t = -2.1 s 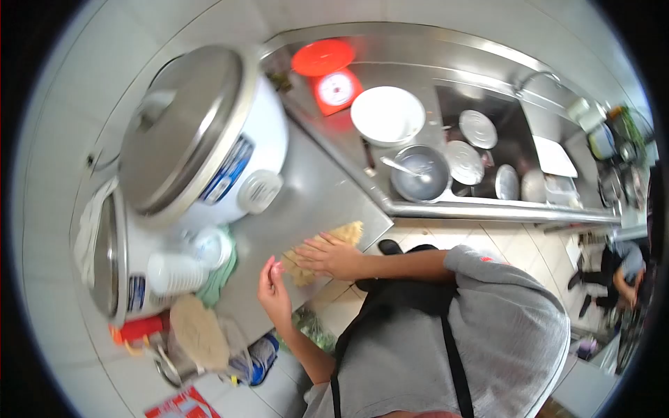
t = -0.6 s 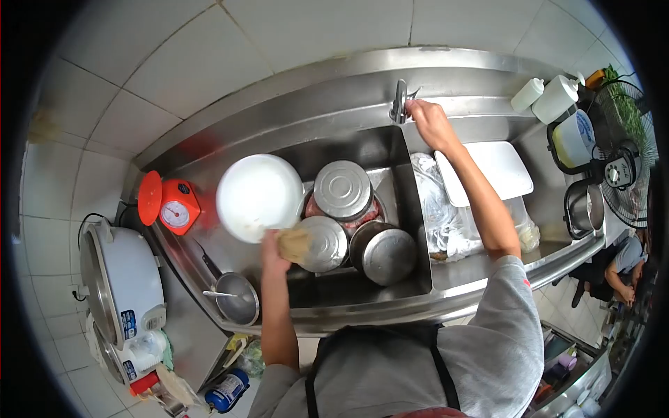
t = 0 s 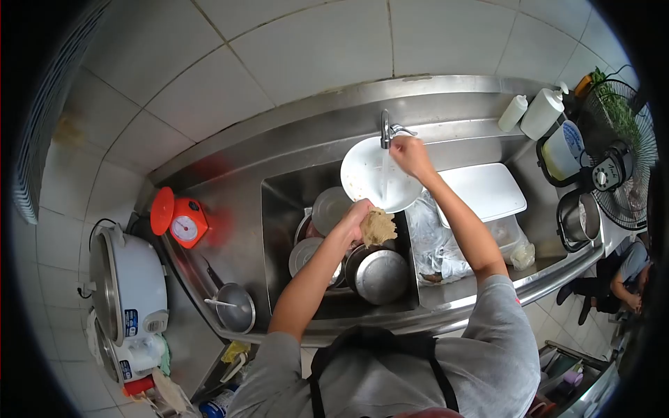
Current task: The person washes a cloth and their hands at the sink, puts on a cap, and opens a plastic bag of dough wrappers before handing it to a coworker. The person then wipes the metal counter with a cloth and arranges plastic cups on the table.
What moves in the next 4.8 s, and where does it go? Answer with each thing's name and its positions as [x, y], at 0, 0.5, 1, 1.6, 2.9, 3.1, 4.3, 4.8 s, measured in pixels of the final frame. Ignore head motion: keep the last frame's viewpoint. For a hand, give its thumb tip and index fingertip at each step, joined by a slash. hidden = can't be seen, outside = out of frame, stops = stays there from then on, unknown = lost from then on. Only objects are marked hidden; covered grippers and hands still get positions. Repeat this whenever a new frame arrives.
tan cloth: [378, 227] [380, 238] [370, 245] [376, 248] [363, 257] [367, 258] [364, 260] [294, 239]
large white bowl: [380, 176] [386, 182] [372, 195] [386, 198] [366, 208] [369, 208] [364, 212] [277, 196]
left hand: [377, 207]/[386, 211] [378, 215]/[388, 217] [365, 224]/[377, 226] [377, 229]/[383, 235] [360, 238]/[366, 239] [362, 239]/[368, 239] [358, 240]/[363, 242] [280, 224]/[294, 223]
right hand: [390, 143]/[394, 147] [378, 215]/[376, 209] [387, 185]/[390, 189] [421, 123]/[417, 125] [413, 129]/[413, 139] [412, 128]/[411, 137] [414, 127]/[413, 135] [404, 114]/[408, 112]

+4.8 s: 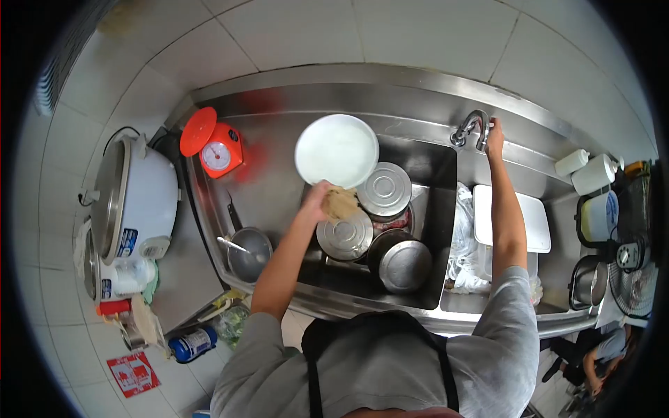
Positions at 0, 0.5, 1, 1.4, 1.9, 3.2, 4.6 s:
tan cloth: [340, 203] [297, 174] [347, 181] [483, 201] hidden hidden [471, 315]
large white bowl: [337, 153] [281, 140] stops
left hand: [332, 182]/[345, 186] [287, 160]/[300, 157] [336, 156]/[351, 160] [486, 186]/[488, 177] [485, 168]/[482, 165] [478, 196]/[490, 207] [480, 328]/[472, 310]
right hand: [484, 121]/[487, 120] [480, 116]/[481, 125] [494, 121]/[471, 126] [485, 132]/[486, 125] [485, 169]/[481, 170] [487, 205]/[486, 202] [476, 256]/[467, 262]

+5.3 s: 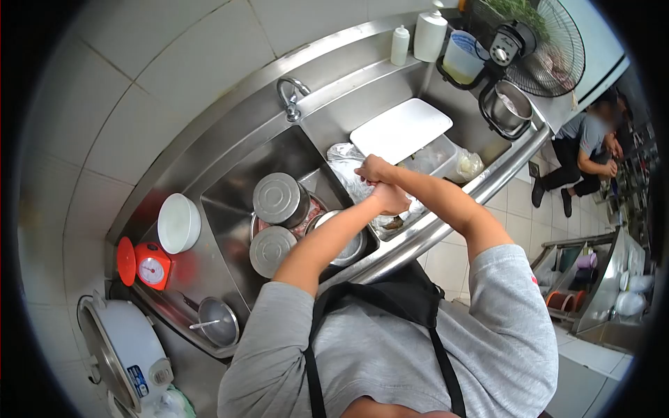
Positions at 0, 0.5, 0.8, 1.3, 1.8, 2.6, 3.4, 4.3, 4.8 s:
tan cloth: [408, 185] [408, 160] [359, 230] [237, 380] [280, 393] [208, 364] [193, 352] stops
left hand: [409, 202]/[393, 200] [397, 202]/[399, 191] [268, 321]/[304, 282] outside outside [193, 407]/[186, 395] outside outside unknown
right hand: [354, 172]/[364, 179] [400, 149]/[399, 152] [343, 291]/[332, 270] outside outside [140, 381]/[152, 385] outside outside [271, 412]/[275, 407]

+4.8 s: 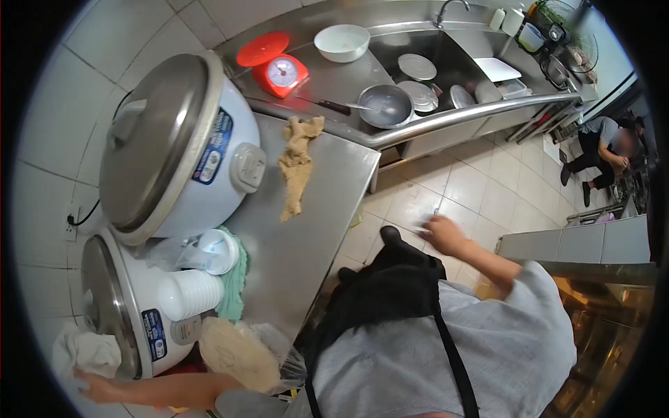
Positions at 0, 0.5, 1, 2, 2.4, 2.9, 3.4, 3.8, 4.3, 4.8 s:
left hand: [77, 375]/[83, 385] [342, 205]/[329, 159] [391, 226]/[392, 218] [384, 237]/[385, 223] [399, 230]/[402, 224] [375, 246]/[375, 243] [336, 254]/[351, 260] [369, 259]/[362, 243] [390, 289]/[370, 248] unknown
right hand: [419, 235]/[422, 231] [454, 306]/[458, 308] [467, 244]/[473, 246] [444, 249]/[436, 243] [435, 252]/[442, 254] [410, 230]/[414, 229] [403, 223]/[405, 231] [435, 247]/[432, 245] [450, 257]/[446, 255] [450, 260]/[446, 256]

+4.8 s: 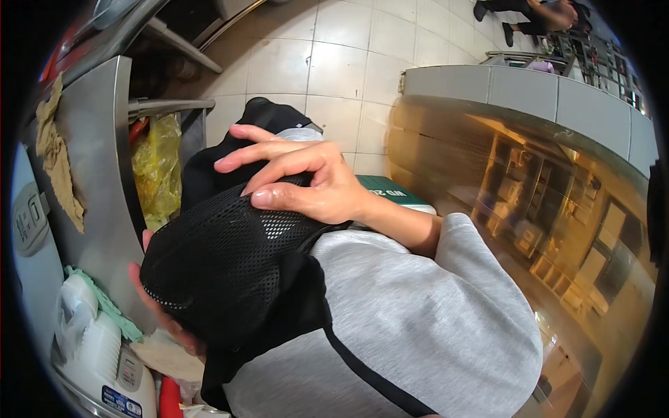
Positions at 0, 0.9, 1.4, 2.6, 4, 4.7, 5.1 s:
right hand: [260, 208]/[251, 199] [260, 205]/[250, 199] [289, 102]/[294, 113] [348, 114]/[357, 112] [313, 128]/[311, 119] [226, 116]/[222, 118] [105, 199]/[104, 194]

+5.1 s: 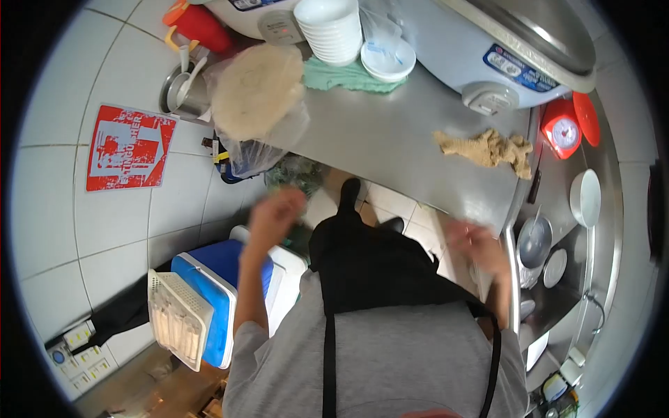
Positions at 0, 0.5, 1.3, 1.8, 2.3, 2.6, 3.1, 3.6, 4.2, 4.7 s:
plastic bag of dough wrappers: [257, 93] [257, 93] [257, 93] [253, 92] [252, 93] [251, 93] [247, 92] [251, 85] [245, 86] [246, 88]

